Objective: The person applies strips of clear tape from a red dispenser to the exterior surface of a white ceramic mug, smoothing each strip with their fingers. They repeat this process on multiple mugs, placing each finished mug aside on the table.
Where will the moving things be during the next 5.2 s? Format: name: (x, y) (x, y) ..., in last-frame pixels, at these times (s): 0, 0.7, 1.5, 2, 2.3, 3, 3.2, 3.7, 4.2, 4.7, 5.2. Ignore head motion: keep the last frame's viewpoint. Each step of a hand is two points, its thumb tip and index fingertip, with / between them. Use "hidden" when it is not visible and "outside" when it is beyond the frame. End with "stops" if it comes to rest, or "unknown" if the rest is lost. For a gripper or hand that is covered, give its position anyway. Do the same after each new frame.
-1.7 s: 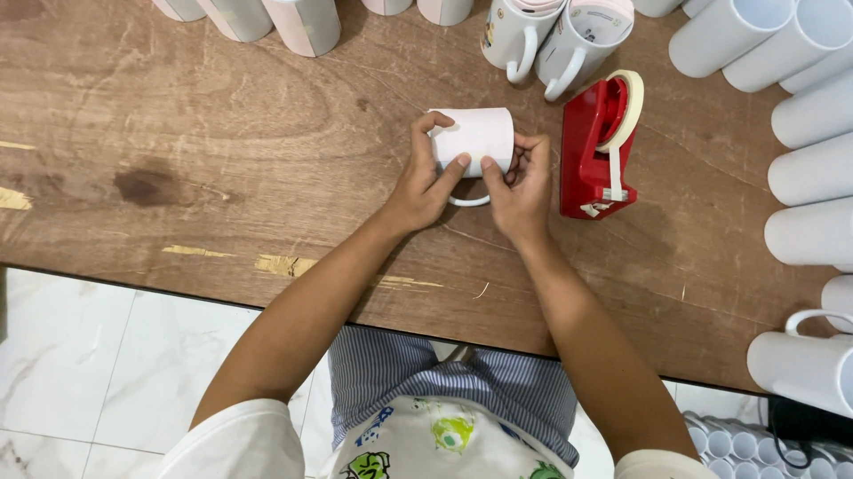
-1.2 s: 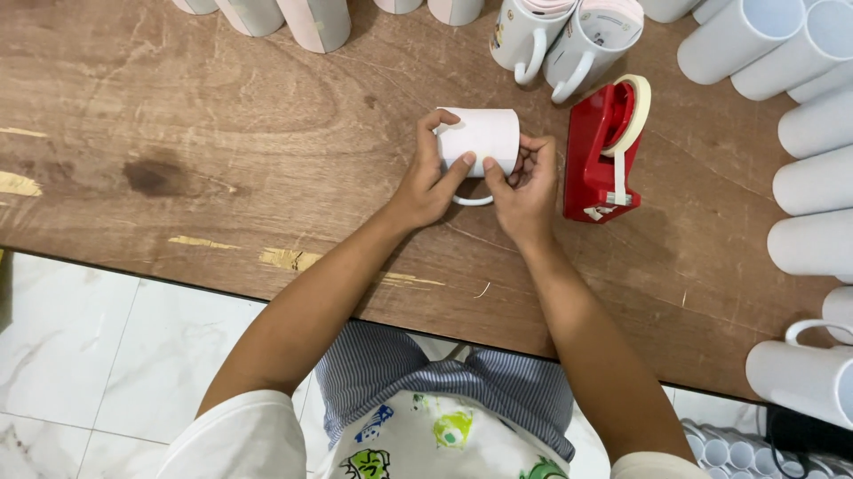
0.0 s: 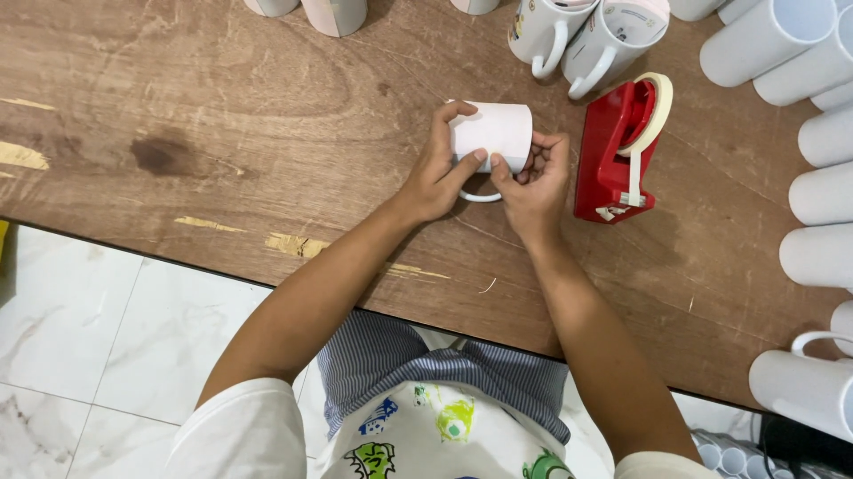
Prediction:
white mug wrapped in pale pink paper: (490, 137) (490, 138) (489, 130) (504, 139) (493, 139) (504, 145) (507, 148) stops
left hand: (479, 151)/(471, 112) (478, 150)/(470, 112) (479, 161)/(473, 130) (494, 184)/(493, 149) (466, 148)/(461, 108) (479, 164)/(486, 135) (486, 167)/(495, 138) (484, 162)/(496, 137) (485, 166)/(493, 139) (485, 168)/(493, 142) (490, 172)/(503, 152)
right hand: (494, 158)/(529, 139) (489, 158)/(530, 138) (501, 159)/(537, 134) (545, 148)/(576, 95) (517, 167)/(569, 99) (504, 174)/(558, 106) (509, 169)/(564, 104) (496, 179)/(570, 103) (510, 179)/(567, 104) (518, 176)/(591, 107) (517, 169)/(576, 111)

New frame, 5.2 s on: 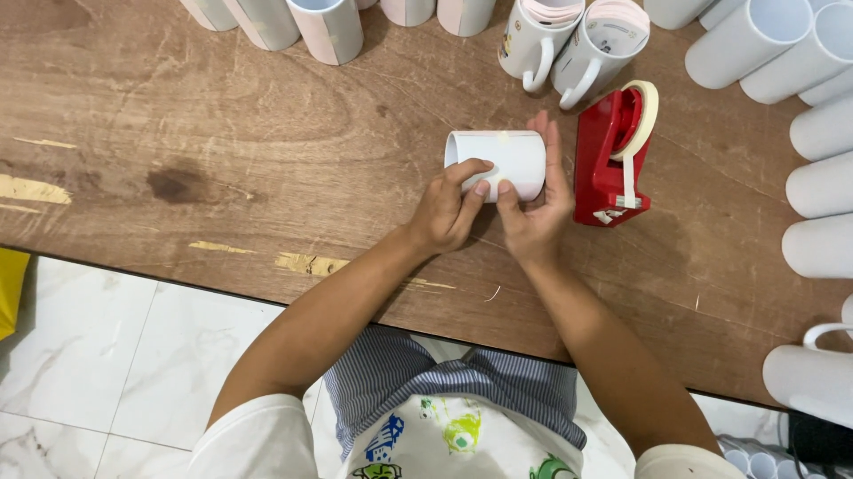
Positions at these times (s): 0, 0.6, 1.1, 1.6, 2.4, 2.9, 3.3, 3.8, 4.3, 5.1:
left hand: (477, 187)/(488, 167) (479, 188)/(489, 168) (481, 191)/(492, 174) (480, 195)/(489, 179) (496, 214)/(516, 210) (488, 187)/(496, 164) (476, 162)/(460, 114) (479, 165)/(468, 124) (485, 167)/(474, 127) (486, 170)/(477, 130)
right hand: (501, 183)/(554, 124) (504, 182)/(553, 124) (497, 183)/(554, 124) (507, 187)/(552, 123) (556, 164)/(549, 115) (537, 158)/(566, 107) (511, 171)/(552, 112) (506, 172)/(532, 119) (501, 165)/(525, 122) (497, 167)/(521, 138)

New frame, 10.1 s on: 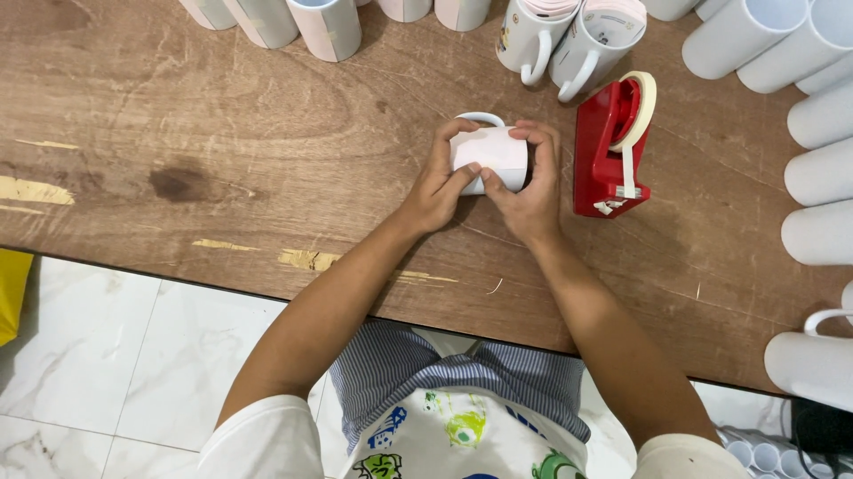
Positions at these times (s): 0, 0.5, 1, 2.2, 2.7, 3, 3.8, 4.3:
left hand: (473, 162)/(474, 126) (474, 165)/(478, 132) (477, 165)/(482, 132) (448, 145)/(437, 106) (446, 134)/(437, 103) (451, 141)/(442, 108) (475, 162)/(482, 134) (474, 163)/(482, 137)
right hand: (485, 169)/(514, 137) (497, 165)/(520, 142) (495, 163)/(521, 144) (506, 179)/(553, 101) (498, 197)/(545, 113) (503, 191)/(531, 110) (486, 174)/(523, 111) (493, 176)/(524, 113)

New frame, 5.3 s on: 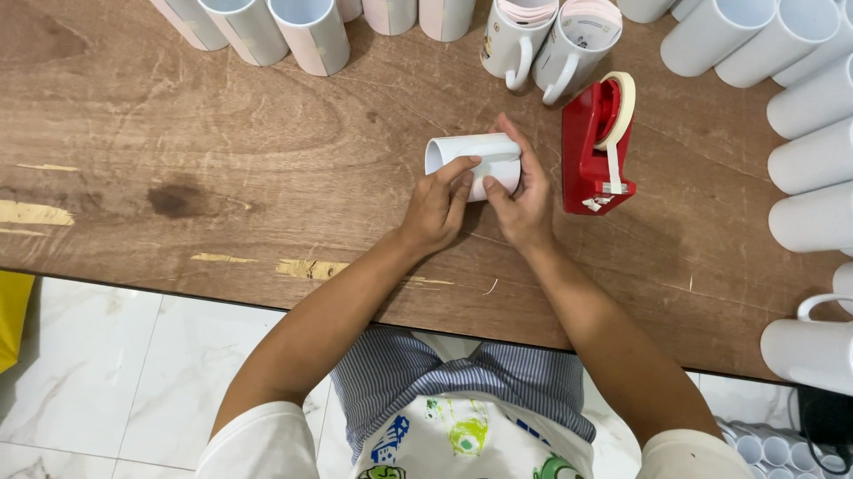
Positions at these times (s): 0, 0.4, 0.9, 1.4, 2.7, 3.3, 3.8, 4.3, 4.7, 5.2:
white mug wrapped in pale pink paper: (475, 166) (473, 168) (474, 166) (475, 168) (473, 166) (472, 167) (472, 152) (464, 143) (456, 133) (447, 138)
left hand: (468, 178)/(479, 159) (469, 181)/(482, 163) (466, 183)/(479, 167) (471, 184)/(484, 170) (452, 166)/(452, 142) (453, 166)/(454, 142) (442, 159)/(409, 96) (461, 166)/(413, 103) (448, 153)/(400, 93) (490, 153)/(453, 115)
right hand: (483, 179)/(504, 121) (475, 182)/(501, 124) (487, 176)/(503, 124) (483, 179)/(502, 137) (480, 183)/(505, 120) (484, 183)/(504, 119) (489, 174)/(541, 103) (491, 164)/(534, 98) (459, 182)/(508, 114) (447, 194)/(483, 113)

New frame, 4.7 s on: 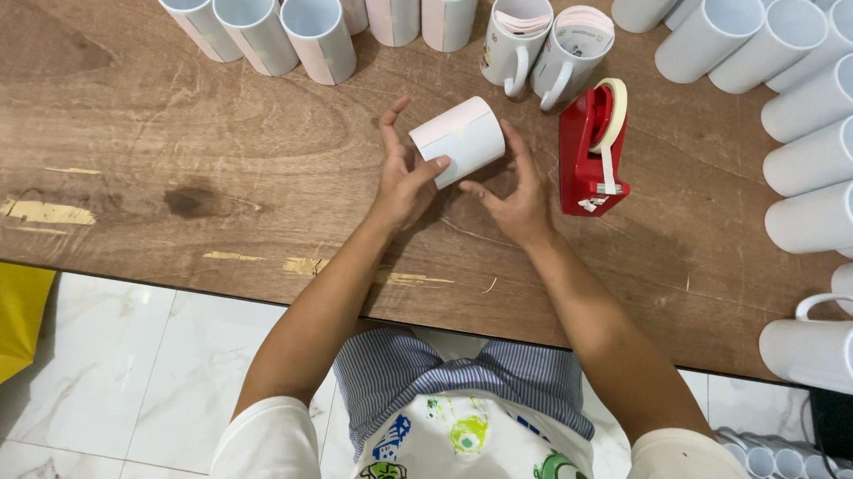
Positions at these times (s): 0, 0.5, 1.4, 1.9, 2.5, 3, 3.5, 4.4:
white mug wrapped in pale pink paper: (457, 141) (448, 146) (479, 156) (413, 107) (380, 53) (370, 42) stops
left hand: (449, 159)/(403, 103) (488, 159)/(453, 123) (436, 180)/(418, 165) (400, 137)/(377, 107) (369, 102)/(356, 79) (369, 98)/(349, 73) (356, 100)/(353, 100) (734, 192)/(743, 159)
right hand: (460, 187)/(506, 122) (448, 200)/(483, 121) (458, 195)/(501, 140) (409, 144)/(436, 97) (362, 87)/(404, 38) (357, 72)/(397, 29) (370, 98)/(403, 40) (766, 159)/(805, 135)

